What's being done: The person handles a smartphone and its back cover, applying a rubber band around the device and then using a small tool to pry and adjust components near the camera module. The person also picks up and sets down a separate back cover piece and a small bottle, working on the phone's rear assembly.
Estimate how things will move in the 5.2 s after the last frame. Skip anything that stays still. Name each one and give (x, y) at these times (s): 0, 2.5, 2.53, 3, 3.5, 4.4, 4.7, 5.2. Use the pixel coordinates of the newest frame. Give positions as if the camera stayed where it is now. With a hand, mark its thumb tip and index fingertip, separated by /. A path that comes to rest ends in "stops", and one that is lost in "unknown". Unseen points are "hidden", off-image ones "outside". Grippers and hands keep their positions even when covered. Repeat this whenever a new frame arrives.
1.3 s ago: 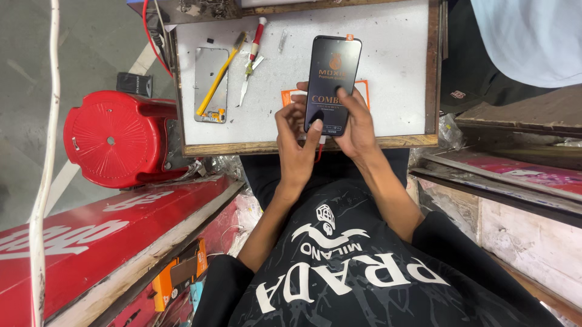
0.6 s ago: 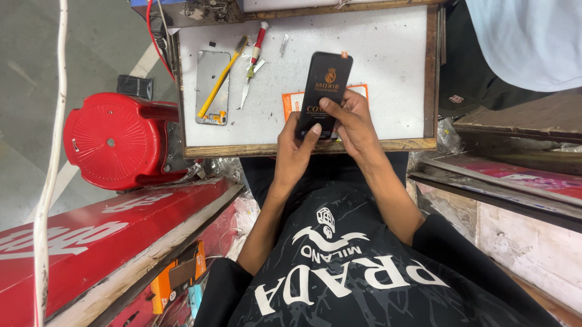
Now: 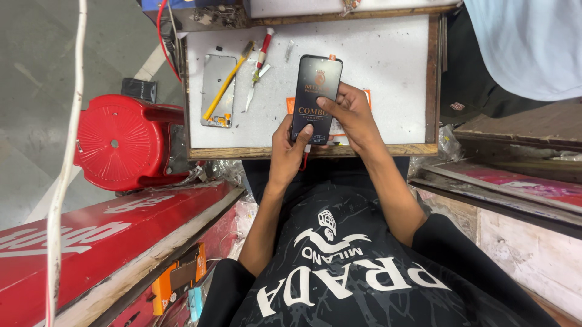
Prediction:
black smartphone with printed screen film: (316, 100) (284, 98) (284, 98) (285, 98) (278, 101) (277, 107) (327, 96) (358, 110)
pink box of rubber bands: hidden hidden hidden hidden (340, 22) (324, 63) stops
left hand: (311, 124)/(314, 119) (287, 113)/(288, 107) (287, 113)/(287, 107) (289, 115)/(289, 108) (286, 119)/(284, 108) (285, 124)/(282, 115) (323, 119)/(317, 106) (311, 61)/(314, 59)

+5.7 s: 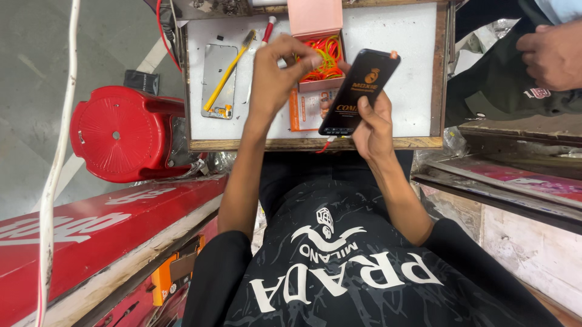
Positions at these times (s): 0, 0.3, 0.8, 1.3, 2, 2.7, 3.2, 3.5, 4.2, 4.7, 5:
black smartphone with printed screen film: (359, 93) (357, 97) (327, 133) (338, 133) (335, 106) (346, 103) (355, 91) (352, 93) (364, 77) (371, 76) (358, 75)
green rubber band: (314, 62) (318, 92) (301, 81) (302, 99) (343, 96) (351, 95) (378, 81) (368, 82) (357, 76) (365, 67) (354, 69)
left hand: (321, 60)/(315, 57) (294, 94)/(303, 93) (288, 89)/(309, 86) (277, 88)/(315, 94) (337, 133)/(338, 120) (349, 138)/(339, 130) (343, 139)/(343, 108) (340, 139)/(342, 108) (330, 121)/(326, 109) (311, 121)/(314, 102) (325, 116)/(325, 103)
right hand: (363, 98)/(350, 76) (367, 97)/(348, 86) (318, 132)/(316, 100) (335, 134)/(326, 109) (324, 106)/(342, 86) (373, 117)/(343, 75) (345, 86)/(362, 65) (347, 103)/(353, 55) (348, 80)/(361, 57) (362, 75)/(391, 52) (361, 92)/(362, 57)

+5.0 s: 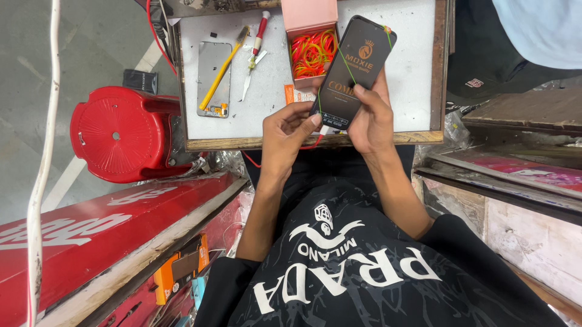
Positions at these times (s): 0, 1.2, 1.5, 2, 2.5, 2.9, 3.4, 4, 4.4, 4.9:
black smartphone with printed screen film: (353, 73) (356, 84) (356, 85) (346, 102) (336, 112) (328, 110) (345, 121) (356, 122) (330, 110) (310, 99)
green rubber band: (347, 67) (350, 78) (349, 80) (338, 97) (324, 113) (316, 110) (334, 125) (356, 122) (335, 114) (311, 106)
red rubber band: hidden (305, 55) (303, 62) (322, 82) (296, 83) (295, 76) (304, 96) (306, 101) (320, 84) (297, 94)
left hand: (320, 115)/(320, 102) (306, 56)/(303, 54) (301, 60)/(302, 59) (319, 84)/(323, 81) (285, 87)/(298, 89) (287, 86)/(303, 73) (284, 94)/(313, 94) (290, 111)/(319, 99) (310, 115)/(319, 80) (309, 112)/(294, 83)
right hand: (355, 91)/(356, 55) (352, 90)/(348, 67) (355, 89)/(346, 68) (348, 104)/(328, 79) (331, 117)/(319, 95) (325, 115)/(317, 90) (344, 130)/(319, 102) (366, 118)/(350, 119) (322, 115)/(318, 83) (315, 126)/(308, 73)

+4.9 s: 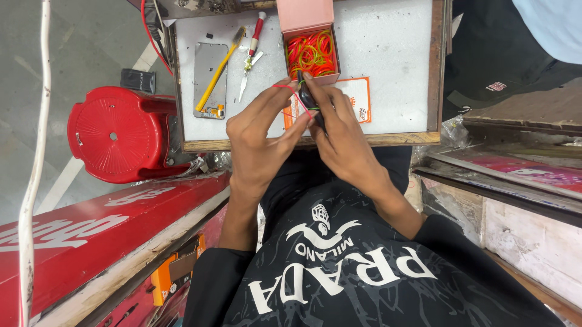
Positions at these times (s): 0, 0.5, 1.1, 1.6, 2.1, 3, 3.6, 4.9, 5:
black smartphone with printed screen film: (309, 100) (312, 98) (328, 106) (338, 105) (376, 96) (362, 95) (370, 92) (325, 69) (325, 70)
green rubber band: (310, 107) (309, 87) (340, 91) (333, 101) (368, 86) (368, 84) (365, 86) (324, 72) (324, 73)
red rubber band: (296, 95) (312, 99) (326, 99) (335, 91) (364, 111) (362, 104) (363, 104) (325, 64) (325, 66)
left hand: (308, 114)/(293, 84) (320, 118)/(302, 84) (331, 127)/(316, 108) (324, 117)/(314, 117) (342, 135)/(338, 126) (312, 135)/(318, 126) (356, 147)/(337, 112) (308, 92)/(311, 72) (307, 91)/(308, 65)
right hand: (314, 127)/(307, 74) (313, 118)/(314, 75) (324, 118)/(333, 80) (357, 84)/(326, 80) (392, 74)/(355, 58) (390, 75)/(360, 61) (407, 73)/(351, 59) (352, 67)/(334, 60) (357, 67)/(332, 62)

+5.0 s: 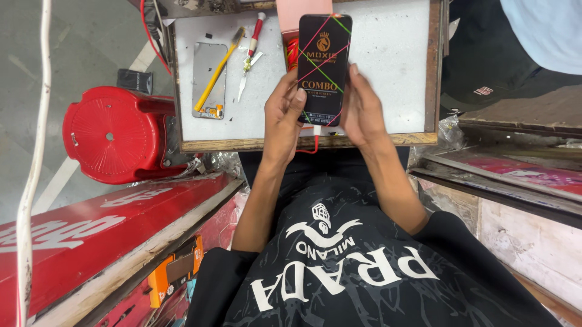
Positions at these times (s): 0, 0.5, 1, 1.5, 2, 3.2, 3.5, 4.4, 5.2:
black smartphone with printed screen film: (323, 70) (324, 78) (321, 78) (326, 76) (315, 85) (242, 90) (243, 88) (293, 84) (287, 77)
pink box of rubber bands: (291, 53) (291, 53) (291, 53) (291, 53) (291, 53) (310, 62) (309, 59) hidden hidden
green rubber band: (322, 73) (321, 77) (314, 77) (321, 76) (310, 88) (234, 75) (232, 68) (281, 85) (274, 76)
red rubber band: (323, 65) (320, 70) (315, 71) (322, 70) (310, 76) (246, 92) (246, 88) (287, 78) (280, 68)
left hand: (306, 90)/(306, 65) (284, 106)/(282, 89) (291, 116)/(287, 98) (299, 113)/(288, 82) (331, 124)/(296, 78) (253, 113)/(267, 88) (256, 110)/(268, 87) (314, 122)/(294, 93) (314, 113)/(290, 89)
right hand: (354, 67)/(329, 61) (350, 74)/(311, 70) (350, 73)/(306, 69) (354, 73)/(316, 67) (348, 94)/(325, 69) (339, 41)/(327, 37) (324, 104)/(320, 44) unknown

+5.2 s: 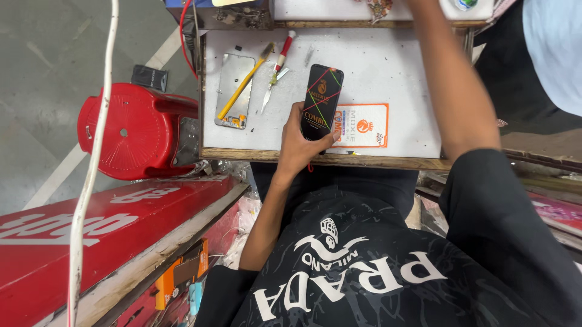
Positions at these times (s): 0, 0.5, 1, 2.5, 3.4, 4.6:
black smartphone with printed screen film: (322, 102) (322, 99) (298, 92) (283, 110) stops
green rubber band: (318, 106) (324, 108) (302, 102) (288, 116) stops
red rubber band: (323, 98) (327, 101) (308, 94) (290, 108) stops
orange and white Moxie card: (355, 125) (355, 125) (352, 137) (395, 91) (393, 95) (387, 117)
left hand: (338, 136)/(317, 109) (340, 125)/(308, 102) (303, 115)/(268, 83) (316, 124)/(289, 101) (405, 171)/(383, 126) (241, 16)/(244, 5)

